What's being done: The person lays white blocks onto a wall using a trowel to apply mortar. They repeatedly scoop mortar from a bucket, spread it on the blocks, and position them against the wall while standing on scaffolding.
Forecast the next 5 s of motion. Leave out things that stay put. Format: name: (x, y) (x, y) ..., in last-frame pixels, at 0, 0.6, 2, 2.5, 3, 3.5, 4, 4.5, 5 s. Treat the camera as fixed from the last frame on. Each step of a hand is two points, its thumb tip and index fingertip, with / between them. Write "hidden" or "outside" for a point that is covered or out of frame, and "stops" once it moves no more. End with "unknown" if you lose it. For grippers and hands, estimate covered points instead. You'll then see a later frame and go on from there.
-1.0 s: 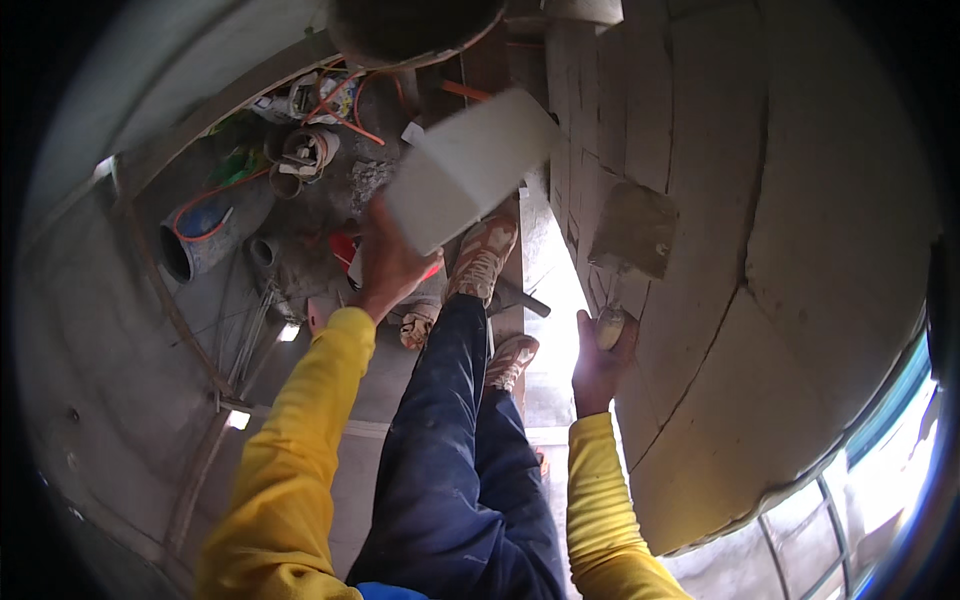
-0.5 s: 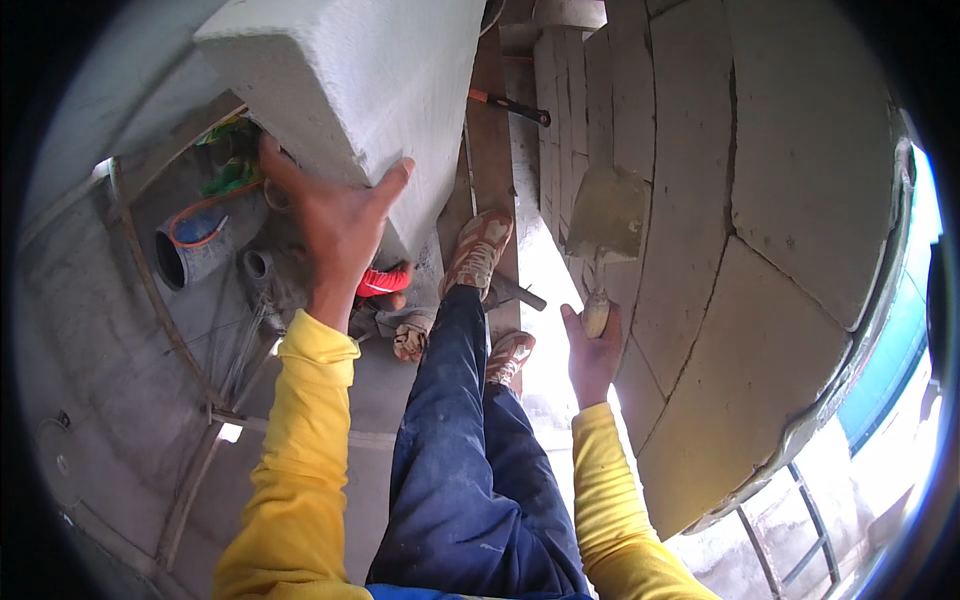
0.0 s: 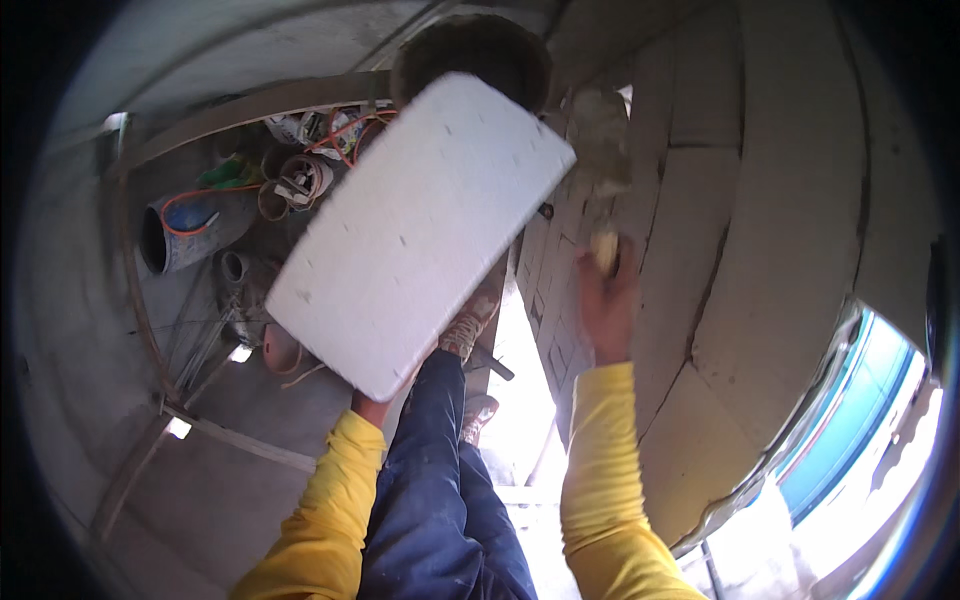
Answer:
white concrete block: (420, 232) (411, 331) (362, 206) (385, 185) (405, 187) (380, 208) (344, 217) (339, 219) (350, 221)
trowel with wooden handle: (603, 172) hidden (468, 229) (322, 209) (347, 490) (454, 166) (453, 235) (512, 324) (451, 422)
left hand: (436, 342)/(423, 313) (412, 403)/(393, 363) (420, 267)/(296, 218) (434, 269)/(310, 227) (451, 263)/(321, 219) (416, 298)/(301, 241) (385, 302)/(277, 246) (375, 300)/(268, 253) (385, 294)/(274, 255)
right hand: (585, 249)/(606, 239) (510, 100)/(514, 102) (561, 258)/(566, 214) (608, 246)/(623, 139) (575, 411)/(551, 391) (599, 226)/(606, 156) (581, 321)/(603, 259) (569, 379)/(588, 335) (521, 408)/(535, 374)

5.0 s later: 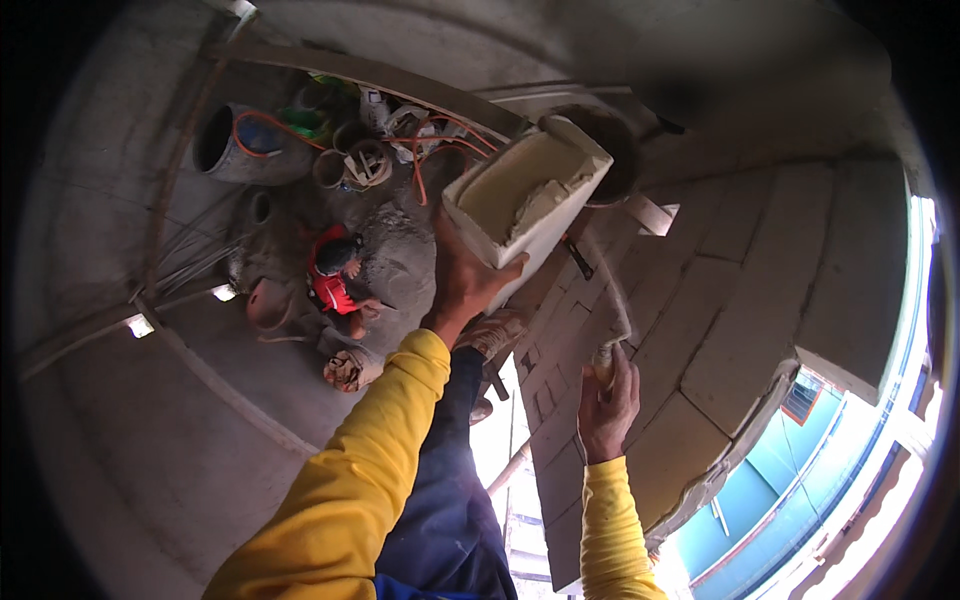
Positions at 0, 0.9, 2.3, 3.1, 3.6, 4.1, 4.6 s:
white concrete block: (525, 202) (506, 195) (483, 204) (666, 475) (750, 517) (754, 502) (745, 495)
trowel with wooden handle: (615, 307) (627, 159) (619, 173) stops
left hand: (518, 259)/(452, 194) (501, 264)/(460, 219) (431, 198)/(434, 200) (558, 501)/(584, 476) (696, 552)/(690, 490) (724, 525)/(687, 469) (716, 507)/(672, 460)
right hand: (588, 362)/(607, 338) (604, 181)/(622, 188) (499, 261)/(554, 245) (606, 591)/(712, 553) outside/(779, 568) (731, 571)/(787, 533) (733, 559)/(792, 524)

